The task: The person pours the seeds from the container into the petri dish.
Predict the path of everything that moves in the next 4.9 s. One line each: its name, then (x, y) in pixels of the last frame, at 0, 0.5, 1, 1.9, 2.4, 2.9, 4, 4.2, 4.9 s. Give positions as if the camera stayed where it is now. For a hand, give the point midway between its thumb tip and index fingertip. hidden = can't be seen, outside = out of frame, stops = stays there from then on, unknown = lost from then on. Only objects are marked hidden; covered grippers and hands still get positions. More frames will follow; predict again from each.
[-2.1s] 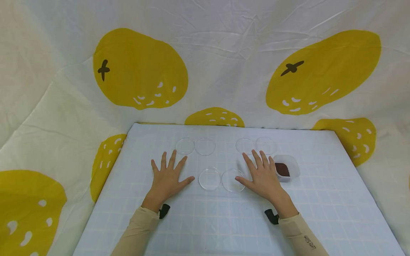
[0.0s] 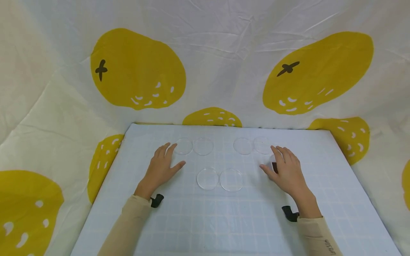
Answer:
clear square plastic seed container: (278, 167) (278, 167) (278, 167) (280, 165) (280, 165) (273, 161) (248, 150) (243, 148) (231, 139)
left hand: (178, 154) (176, 148) stops
right hand: (268, 159) (282, 159) (285, 161) (285, 165) (285, 165) (277, 162) (251, 151) (247, 149) (233, 139)

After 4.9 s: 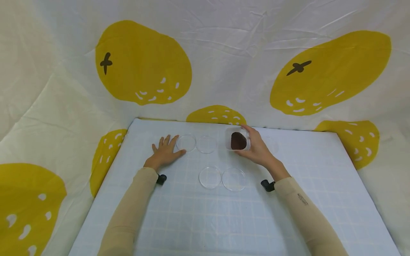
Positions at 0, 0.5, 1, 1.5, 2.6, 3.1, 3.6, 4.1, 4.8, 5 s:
clear square plastic seed container: (238, 139) (230, 134) (221, 131) (211, 129) (198, 130) (195, 131) (193, 132) stops
right hand: (238, 139) (231, 133) (221, 130) (211, 128) (197, 128) (194, 128) (191, 128) stops

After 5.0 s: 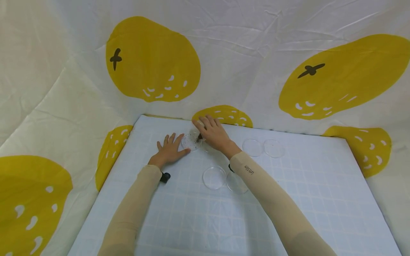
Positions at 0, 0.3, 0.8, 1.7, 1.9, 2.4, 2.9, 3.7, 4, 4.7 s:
clear square plastic seed container: (199, 133) (199, 133) (198, 132) (204, 127) (209, 127) (226, 131) (247, 138) (283, 151) (294, 159) (310, 166)
right hand: (196, 129) (196, 129) (196, 129) (204, 126) (209, 126) (227, 130) (250, 135) (288, 150) (301, 157) (316, 165)

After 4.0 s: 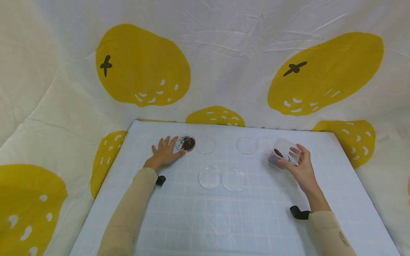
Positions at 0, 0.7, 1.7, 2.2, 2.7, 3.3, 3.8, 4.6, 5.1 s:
clear square plastic seed container: (284, 154) (300, 160) stops
right hand: (291, 152) (306, 160) (310, 159) (307, 154) (286, 151) (261, 146) (232, 137) (209, 138) (208, 142)

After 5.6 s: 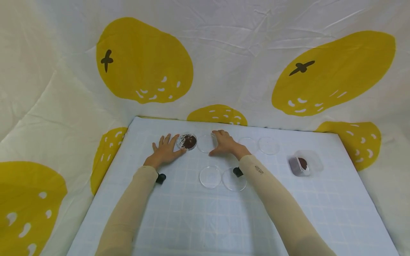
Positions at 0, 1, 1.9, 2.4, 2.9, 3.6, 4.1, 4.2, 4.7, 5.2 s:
clear round petri dish lid: (207, 143) (207, 143) (203, 139) (195, 136) (188, 137) (185, 139) stops
right hand: (209, 143) (209, 144) (203, 138) (195, 135) (186, 135) (181, 138) stops

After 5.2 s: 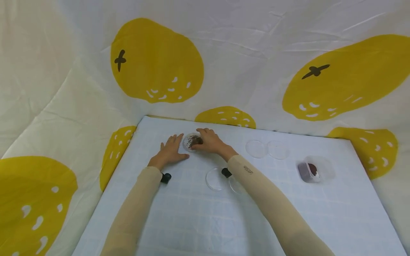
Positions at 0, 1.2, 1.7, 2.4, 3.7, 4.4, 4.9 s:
clear square plastic seed container: (316, 169) (316, 169) (316, 169) (316, 169) (317, 168) (315, 166) (309, 164)
left hand: (184, 145) (214, 160) (221, 166) (241, 161) (254, 146) (255, 146) unknown
right hand: (193, 138) (233, 157) (249, 163) (292, 165) (323, 172) (322, 168) (316, 166)

